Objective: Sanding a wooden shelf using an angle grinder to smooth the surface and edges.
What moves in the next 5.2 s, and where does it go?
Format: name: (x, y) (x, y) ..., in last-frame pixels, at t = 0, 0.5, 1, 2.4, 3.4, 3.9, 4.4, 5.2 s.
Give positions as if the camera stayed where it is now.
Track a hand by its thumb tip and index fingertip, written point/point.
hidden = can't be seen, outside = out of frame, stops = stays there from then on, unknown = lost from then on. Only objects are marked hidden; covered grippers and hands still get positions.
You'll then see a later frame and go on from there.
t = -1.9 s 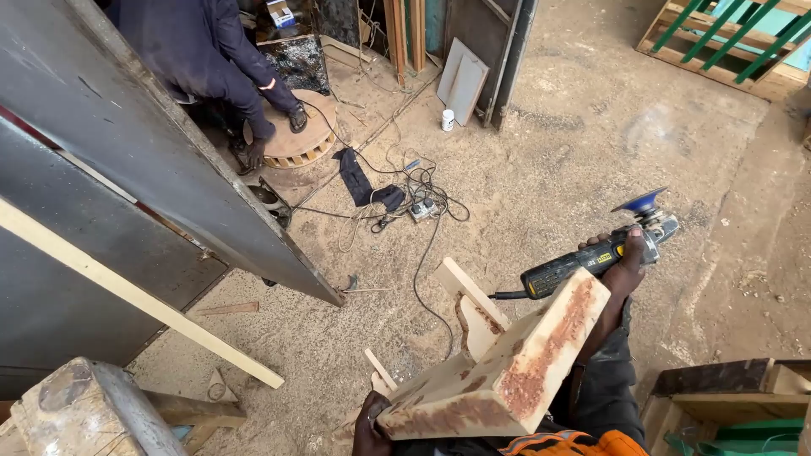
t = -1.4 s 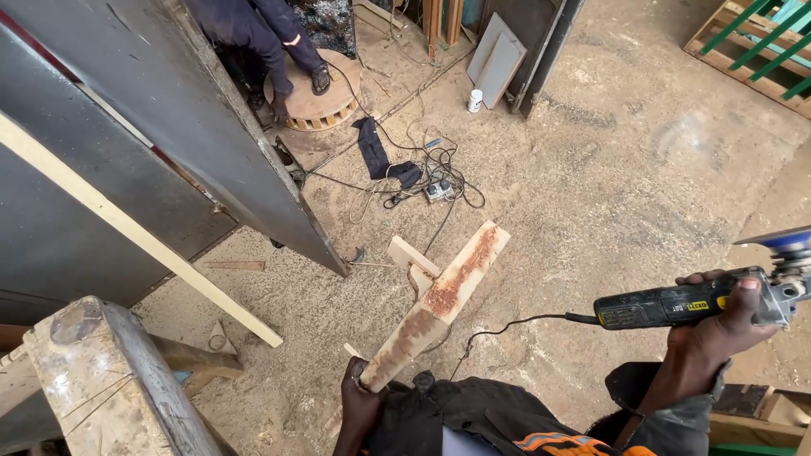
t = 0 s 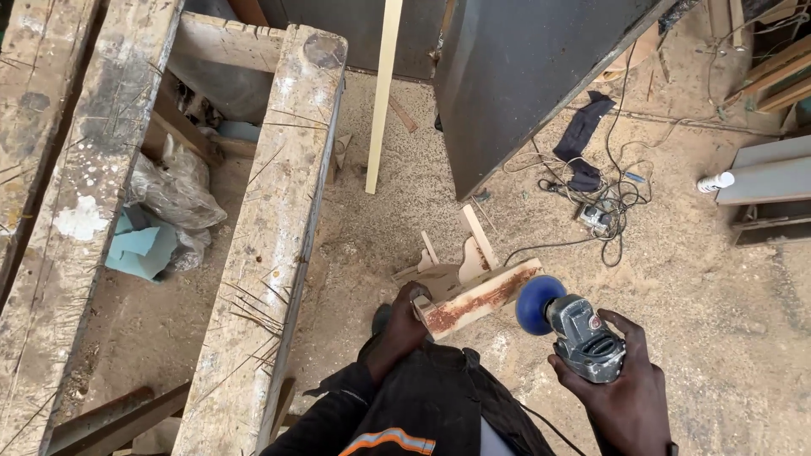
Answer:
wooden shelf with brackets: (471, 289) (452, 312) (449, 307) (457, 292) (463, 285) (465, 286) (458, 286) (457, 285)
angle grinder with blue sanding disc: (582, 337) (571, 340) (563, 341) (510, 340) (522, 325) (522, 326) (512, 335) (506, 334)
left hand: (445, 309)/(432, 302) (435, 334)/(426, 325) (429, 324)/(424, 316) (433, 313)/(432, 299) (443, 313)/(439, 300) (452, 313)/(446, 302) (454, 307)/(445, 298) (455, 308)/(448, 289)
right hand: (553, 363)/(599, 319) (546, 369)/(590, 329) (538, 369)/(583, 326) (489, 371)/(528, 327) (501, 357)/(544, 319) (500, 357)/(542, 317) (491, 368)/(533, 323) (487, 368)/(526, 323)

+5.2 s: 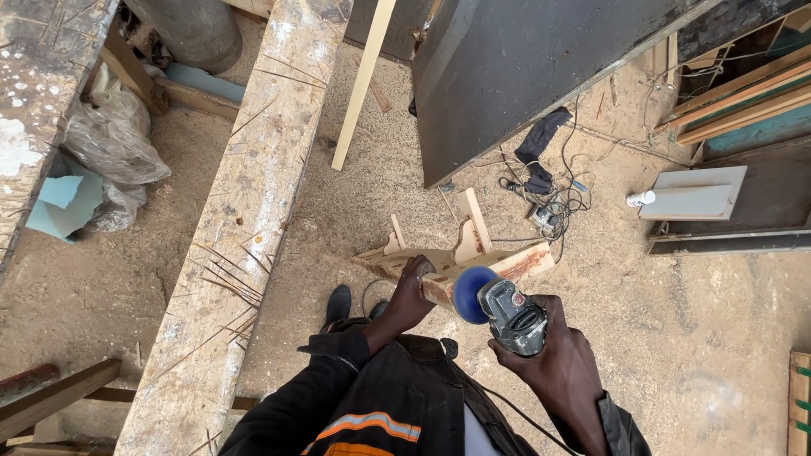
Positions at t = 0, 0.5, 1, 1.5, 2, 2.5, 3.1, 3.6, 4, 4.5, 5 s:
angle grinder with blue sanding disc: (512, 317) (513, 310) (511, 304) (514, 303) (512, 299) (504, 301) (498, 301) (515, 293) (511, 296) (526, 285) (544, 271)
left hand: (444, 292)/(439, 273) (442, 291)/(437, 276) (436, 300)/(444, 271) (435, 291)/(434, 275) (439, 288)/(435, 268) (442, 285)/(434, 271) (445, 291)/(443, 267) (439, 287)/(434, 267) (438, 290)/(430, 252) (435, 283)/(432, 260) (430, 274)/(423, 255)
right hand: (493, 348)/(531, 307) (495, 341)/(533, 299) (492, 336)/(529, 295) (495, 335)/(533, 295) (493, 330)/(531, 290) (485, 334)/(525, 291) (479, 333)/(517, 291) (496, 324)/(535, 286) (490, 326)/(528, 288) (505, 316)/(545, 282) (522, 301)/(561, 270)

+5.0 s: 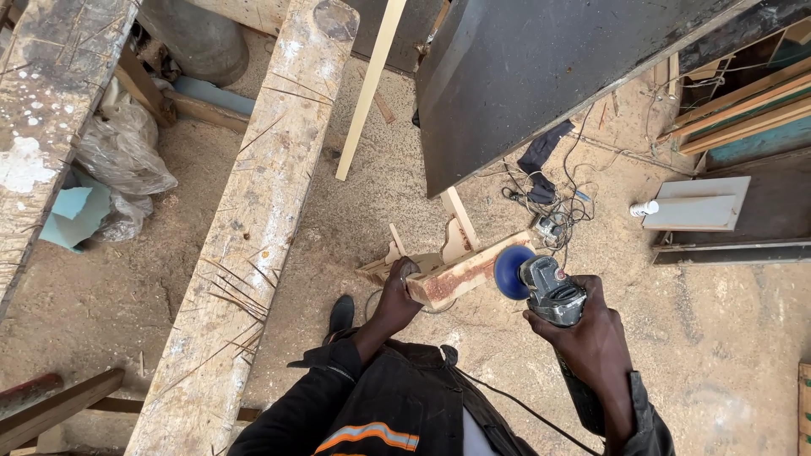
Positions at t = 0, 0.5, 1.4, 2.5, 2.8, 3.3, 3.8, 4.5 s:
wooden shelf with brackets: (454, 270) (455, 270) (455, 274) (455, 274) (455, 277) (454, 274) (447, 275) (430, 276)
angle grinder with blue sanding disc: (550, 289) (553, 279) (569, 270) (553, 275) (546, 279) (533, 289) (517, 293) (492, 304)
left hand: (435, 289)/(428, 269) (428, 298)/(424, 265) (427, 299)/(418, 283) (426, 297)/(424, 282) (426, 301)/(426, 284) (433, 296)/(431, 270) (434, 295)/(428, 264) (422, 299)/(423, 264)
right hand: (527, 318)/(567, 287) (530, 308)/(572, 278) (543, 297)/(589, 272) (533, 300)/(573, 273) (526, 305)/(566, 277) (513, 321)/(554, 284) (498, 324)/(539, 287) (475, 337)/(516, 293)

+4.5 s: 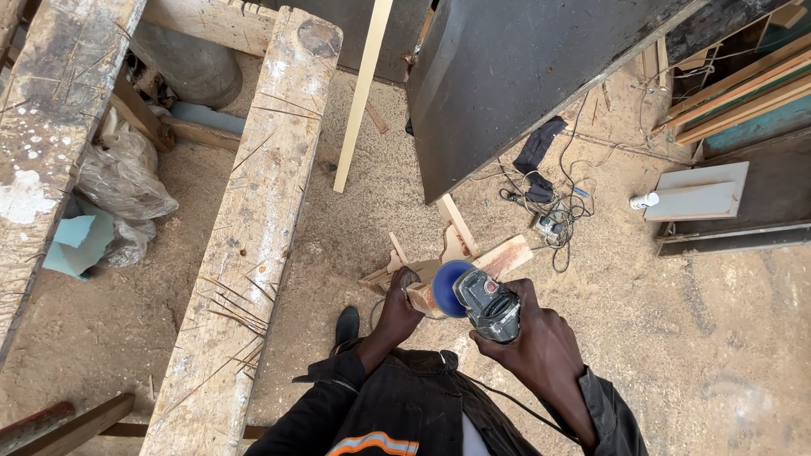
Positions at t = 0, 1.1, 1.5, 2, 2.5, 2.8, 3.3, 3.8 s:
wooden shelf with brackets: (428, 281) (449, 272) (447, 270) (469, 239) (463, 240) (451, 255) stops
angle grinder with blue sanding disc: (488, 304) (520, 279) (516, 280) (499, 286) (508, 286) (513, 284) (556, 254) (559, 256)
left hand: (422, 305)/(420, 270) (436, 297)/(431, 266) (429, 296)/(432, 268) (455, 291)/(445, 264) (454, 277)/(443, 261) (452, 284)/(446, 265) (441, 285)/(427, 275) (435, 291)/(421, 280)
right hand: (473, 338)/(510, 291) (505, 311)/(540, 273) (501, 313)/(537, 269) (484, 320)/(516, 272) (493, 321)/(524, 273) (496, 316)/(530, 268) (537, 283)/(576, 253) (536, 285)/(579, 255)

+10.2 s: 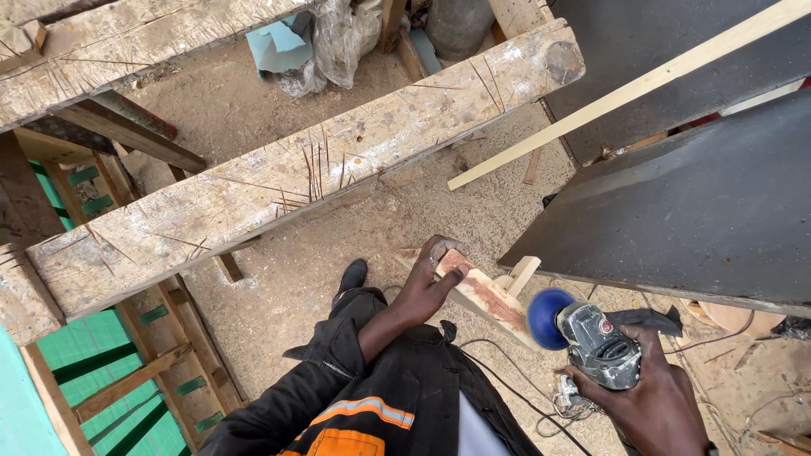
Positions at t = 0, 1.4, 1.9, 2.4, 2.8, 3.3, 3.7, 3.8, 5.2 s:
wooden shelf with brackets: (488, 295) (448, 272) (452, 274) (455, 277) (454, 277) (452, 276) (452, 280) (452, 280) (481, 285)
angle grinder with blue sanding disc: (596, 343) (506, 306) (511, 315) (512, 319) (515, 317) (514, 313) (519, 309) (520, 309) (583, 342)
left hand: (458, 268)/(454, 237) (456, 294)/(455, 258) (455, 294)/(454, 259) (461, 299)/(462, 263) (463, 299)/(465, 269) (457, 302)/(459, 267) (449, 300)/(450, 264) (449, 301)/(450, 264) (448, 286)/(447, 251)
right hand: (572, 375)/(617, 334) (495, 339)/(528, 281) (499, 350)/(530, 290) (500, 355)/(528, 296) (502, 355)/(531, 295) (504, 351)/(530, 288) (507, 344)/(536, 283) (507, 344)/(536, 284) (560, 371)/(598, 328)

